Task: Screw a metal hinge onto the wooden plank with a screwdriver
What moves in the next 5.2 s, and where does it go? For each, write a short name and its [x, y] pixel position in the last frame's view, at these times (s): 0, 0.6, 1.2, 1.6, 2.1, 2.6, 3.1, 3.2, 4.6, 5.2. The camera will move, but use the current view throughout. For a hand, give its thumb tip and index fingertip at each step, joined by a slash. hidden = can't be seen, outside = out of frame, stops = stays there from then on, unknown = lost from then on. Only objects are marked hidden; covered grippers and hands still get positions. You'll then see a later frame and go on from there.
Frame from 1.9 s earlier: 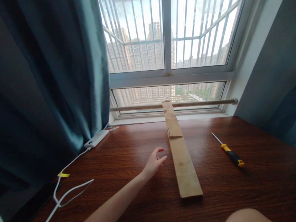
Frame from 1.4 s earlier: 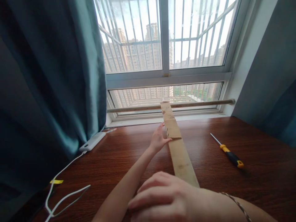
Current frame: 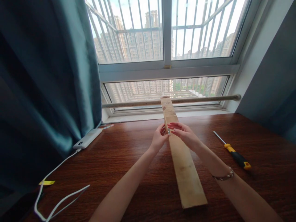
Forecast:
yellow and black screwdriver: [230, 149] [229, 148] [220, 134] [185, 110] [186, 112] [182, 117] [182, 117] [182, 117] [181, 117] [179, 120]
small wooden piece: [166, 127] [158, 129] [157, 132] stops
left hand: [172, 135]/[169, 124] [164, 130]/[163, 128] stops
right hand: [173, 129]/[170, 124] [226, 145]/[229, 145] [224, 136]/[218, 131] [188, 115]/[188, 105] [188, 110]/[187, 113] [180, 116]/[180, 119] [180, 116]/[180, 119] [180, 116]/[180, 119] [180, 116]/[181, 121] [178, 119]/[178, 121]

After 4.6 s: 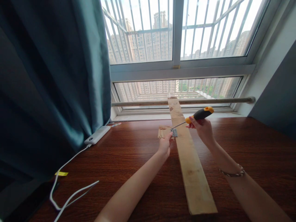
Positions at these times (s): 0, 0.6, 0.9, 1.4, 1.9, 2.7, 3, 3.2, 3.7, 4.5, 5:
right hand: [190, 117]/[190, 123] [187, 121]/[186, 123] [190, 119]/[189, 122] [190, 119]/[189, 122] [188, 120]/[188, 114] [188, 120]/[191, 117] [185, 121]/[189, 117] [190, 118]/[191, 118] [188, 120]/[188, 123] [186, 121]/[187, 123] [185, 124]/[186, 123]

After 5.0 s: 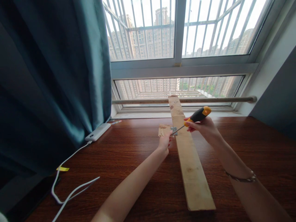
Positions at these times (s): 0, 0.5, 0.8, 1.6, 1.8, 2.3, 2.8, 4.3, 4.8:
right hand: [186, 122]/[187, 121] [183, 122]/[188, 123] [187, 122]/[191, 117] [184, 121]/[190, 126] [189, 118]/[190, 124] [186, 119]/[189, 124] [186, 119]/[188, 124] [186, 120]/[192, 113] [184, 121]/[189, 119]

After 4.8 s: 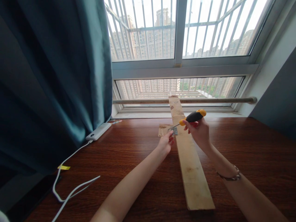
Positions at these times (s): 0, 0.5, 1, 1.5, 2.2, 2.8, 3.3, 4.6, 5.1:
yellow and black screwdriver: [186, 120] [189, 119] [189, 118] [190, 121] [189, 120] [192, 119] [188, 120] [191, 120] [193, 118]
right hand: [184, 121]/[189, 119] [188, 118]/[193, 117] [186, 120]/[189, 116] [185, 120]/[188, 118] [188, 118]/[189, 121] [189, 118]/[193, 121] [186, 123]/[191, 114] [187, 123]/[189, 119] [191, 115]/[192, 119]

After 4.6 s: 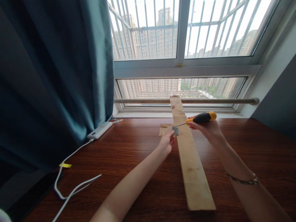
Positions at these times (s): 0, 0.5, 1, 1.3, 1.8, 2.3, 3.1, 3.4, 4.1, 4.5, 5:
yellow and black screwdriver: [193, 120] [195, 118] [221, 138] [222, 152] stops
right hand: [188, 123]/[191, 119] [192, 115]/[194, 119] [212, 130]/[217, 135] [213, 144]/[219, 147] [212, 145]/[218, 146] [178, 135]/[178, 133] [174, 134]/[175, 133] [174, 133]/[174, 133] [175, 129]/[175, 129] [178, 127]/[179, 127] [173, 129]/[173, 127]

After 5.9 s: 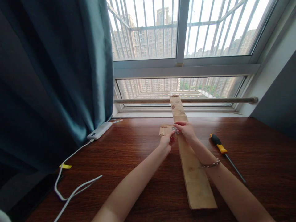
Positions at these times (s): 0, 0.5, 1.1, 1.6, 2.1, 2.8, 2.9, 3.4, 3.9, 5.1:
yellow and black screwdriver: [223, 150] [223, 150] [223, 150] [223, 150] [223, 150] [222, 151] [222, 151] [223, 107] [200, 111] [195, 112]
small wooden piece: [166, 131] [154, 134] [129, 145] [128, 145] [129, 143] stops
left hand: [175, 131]/[173, 131] [159, 132]/[158, 134] [132, 145]/[134, 146] [138, 147]/[140, 141] [137, 143]/[140, 142] [169, 131]/[171, 133] [171, 126]/[174, 131] [178, 126]/[180, 130] [178, 129]/[179, 131] [178, 129]/[179, 132]
right hand: [174, 125]/[174, 124] [175, 124]/[176, 124] [139, 139]/[140, 139] [137, 140]/[138, 138] [146, 151]/[143, 149] [217, 147]/[223, 150] [217, 147]/[221, 149] [220, 103]/[223, 103] [197, 108]/[200, 111] [189, 112]/[193, 111]

